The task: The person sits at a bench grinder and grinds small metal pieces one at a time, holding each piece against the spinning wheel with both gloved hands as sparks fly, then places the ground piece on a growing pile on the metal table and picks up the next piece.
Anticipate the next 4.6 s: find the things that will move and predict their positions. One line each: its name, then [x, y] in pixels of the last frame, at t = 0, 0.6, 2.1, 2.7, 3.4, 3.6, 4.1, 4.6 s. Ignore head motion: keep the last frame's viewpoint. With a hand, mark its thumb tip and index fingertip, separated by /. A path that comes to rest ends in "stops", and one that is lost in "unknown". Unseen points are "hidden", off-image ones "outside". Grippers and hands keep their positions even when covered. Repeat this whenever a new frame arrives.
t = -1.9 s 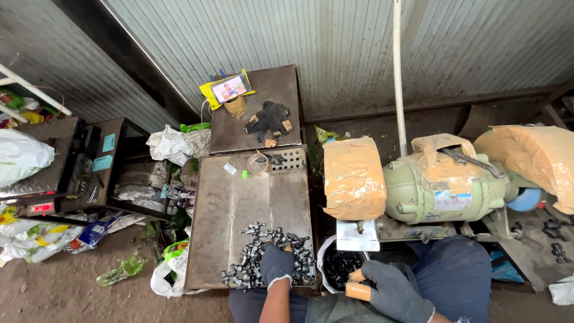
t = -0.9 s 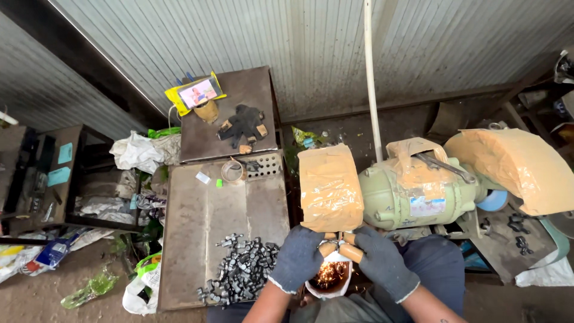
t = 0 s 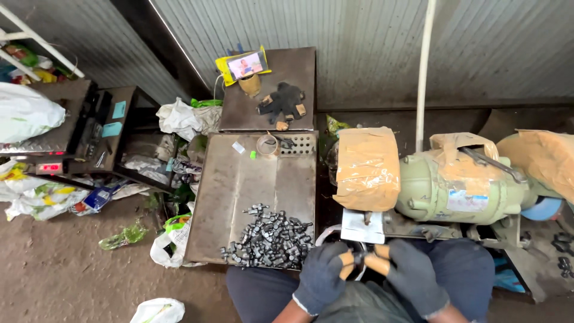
left hand: [351, 264]/[349, 250] [292, 232]/[287, 219] [363, 227]/[358, 212] [350, 225]/[350, 215] [311, 253]/[309, 239] [297, 239]/[297, 230] [307, 250]/[296, 230] [282, 238]/[278, 230]
right hand: [371, 264]/[376, 251] [359, 279]/[363, 262] [373, 236]/[378, 227] [366, 229]/[369, 217] [380, 281]/[390, 272] [380, 280]/[388, 271] [363, 275]/[368, 266] [352, 280]/[356, 269]

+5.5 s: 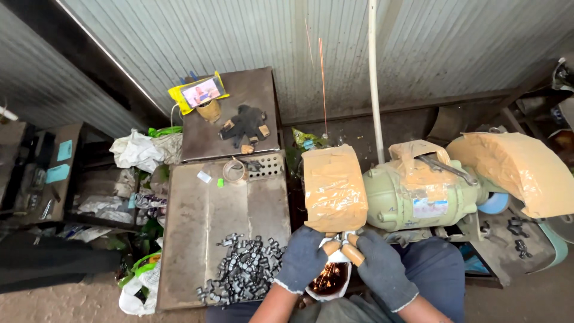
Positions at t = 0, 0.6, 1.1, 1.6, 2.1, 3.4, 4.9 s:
small metal piece: [341, 238] [340, 240] [334, 267] hidden hidden hidden hidden
left hand: [337, 244]/[333, 231] [328, 251]/[330, 232] [328, 279]/[323, 267] [270, 268]/[272, 256] [276, 277]/[277, 259] [229, 264]/[210, 266] [311, 318]/[318, 310]
right hand: [348, 250]/[348, 237] [345, 247]/[345, 233] [345, 268]/[351, 255] [355, 296]/[362, 286] [342, 299]/[345, 286] [340, 303]/[344, 296] outside

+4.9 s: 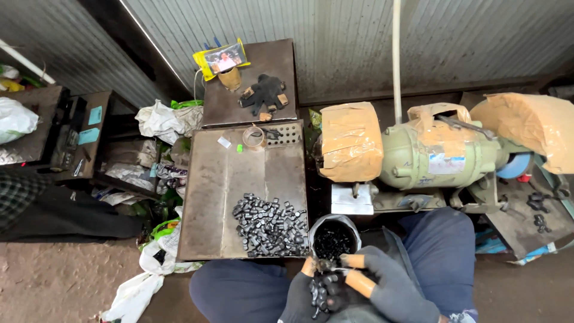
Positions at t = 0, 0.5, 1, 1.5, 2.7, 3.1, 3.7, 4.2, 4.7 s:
handful of small metal pieces: [320, 294] [310, 300] hidden hidden hidden hidden [325, 270] hidden hidden
small metal piece: [339, 270] [362, 255] [352, 201] [353, 184] [351, 187] [343, 199] hidden hidden hidden
small metal piece: hidden hidden hidden hidden hidden hidden [344, 247] [359, 195] [355, 189]
left hand: [321, 260]/[328, 256] [310, 273]/[318, 272] [335, 206]/[326, 197] [348, 188]/[349, 173] [342, 194]/[343, 182] [339, 208]/[335, 199] [333, 241]/[341, 239] [343, 203]/[334, 194] [343, 196]/[344, 188]
right hand: [349, 279]/[344, 261] [378, 265]/[377, 248] [358, 213]/[362, 195] [358, 197]/[359, 185] [357, 195]/[357, 185] [354, 205]/[357, 193] [353, 258]/[339, 233] [365, 206]/[370, 196] [358, 197]/[358, 188]

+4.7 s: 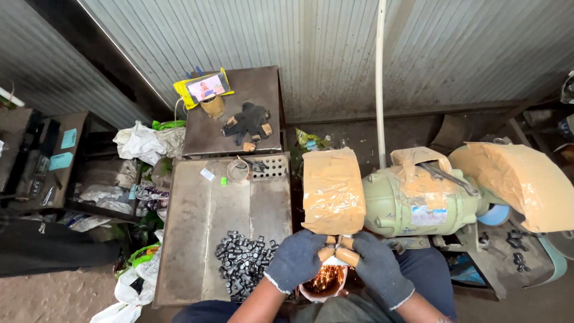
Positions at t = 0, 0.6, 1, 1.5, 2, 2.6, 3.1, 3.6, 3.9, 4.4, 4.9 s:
handful of small metal pieces: hidden hidden [308, 317] [313, 322] hidden hidden hidden [308, 320] outside [324, 299] hidden
small metal piece: [338, 243] [328, 250] hidden hidden hidden hidden hidden hidden hidden hidden hidden
small metal piece: hidden hidden hidden hidden [339, 269] [337, 245] [325, 248] hidden hidden hidden hidden
small metal piece: hidden hidden hidden hidden hidden hidden hidden hidden hidden [328, 285] [340, 250]
left hand: [326, 251]/[327, 242] [324, 259]/[321, 251] [301, 280]/[311, 292] [308, 283]/[323, 279] [310, 269]/[306, 260] [332, 254]/[329, 243] [323, 257]/[320, 246] [286, 278]/[318, 286] [283, 275]/[319, 274] [309, 268]/[324, 265] [335, 263]/[328, 248]
right hand: [342, 253]/[342, 241] [335, 253]/[345, 241] [341, 296]/[342, 281] outside/[311, 295] [343, 281]/[343, 262] [342, 255]/[343, 242] [334, 251]/[341, 236] [336, 319]/[329, 292] outside/[308, 316] [335, 304]/[330, 282] [348, 263]/[350, 248]

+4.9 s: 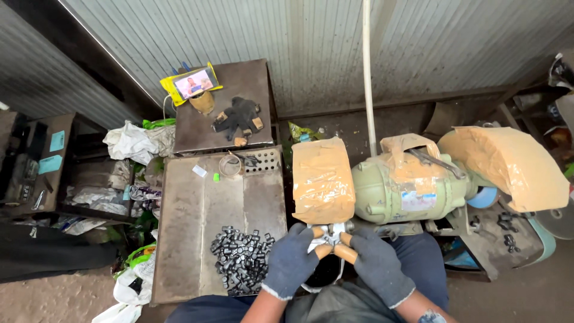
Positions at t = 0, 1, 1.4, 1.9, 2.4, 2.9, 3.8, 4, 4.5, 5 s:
small metal piece: [333, 237] [318, 238] hidden hidden hidden hidden hidden hidden hidden hidden
small metal piece: hidden hidden hidden hidden [336, 237] [329, 231] [326, 267] hidden hidden hidden
small metal piece: hidden hidden hidden hidden hidden hidden hidden hidden [303, 272] [330, 231]
left hand: [328, 249]/[321, 235] [317, 246]/[310, 238] [306, 271]/[313, 272] [305, 262]/[310, 257] [328, 248]/[322, 225] [322, 236]/[322, 222] [324, 276]/[317, 264] [281, 259]/[271, 246] [296, 268]/[294, 259] [327, 239]/[326, 225]
right hand: [340, 249]/[342, 234] [326, 240]/[332, 221] [340, 294]/[335, 284] [328, 286]/[318, 268] [341, 251]/[344, 233] [333, 241]/[335, 228] [335, 268]/[339, 253] [342, 280]/[350, 269] [323, 289]/[319, 266] [335, 242]/[336, 229]

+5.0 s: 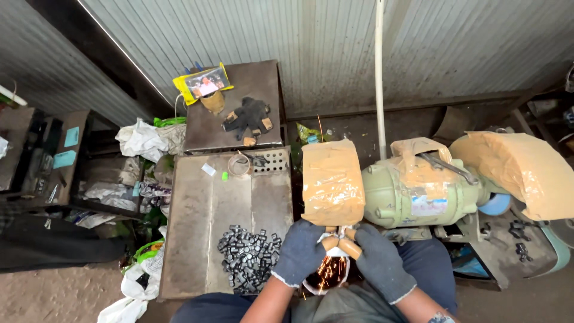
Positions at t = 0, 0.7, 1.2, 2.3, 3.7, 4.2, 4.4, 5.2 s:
small metal piece: [339, 233] [325, 242] hidden hidden hidden hidden hidden hidden
small metal piece: hidden hidden hidden hidden hidden [339, 249] [341, 239] [332, 236]
left hand: [337, 241]/[335, 227] [323, 254]/[317, 243] [251, 265]/[239, 264] [335, 242]/[334, 228] [260, 268]/[247, 259] [335, 262]/[331, 240] [336, 245]/[329, 231] [324, 246]/[319, 237]
right hand: [344, 244]/[345, 232] [339, 246]/[345, 234] [354, 284]/[361, 272] [343, 244]/[345, 233] [345, 280]/[354, 273] [348, 259]/[347, 245] [347, 251]/[350, 239] [338, 245]/[343, 233]

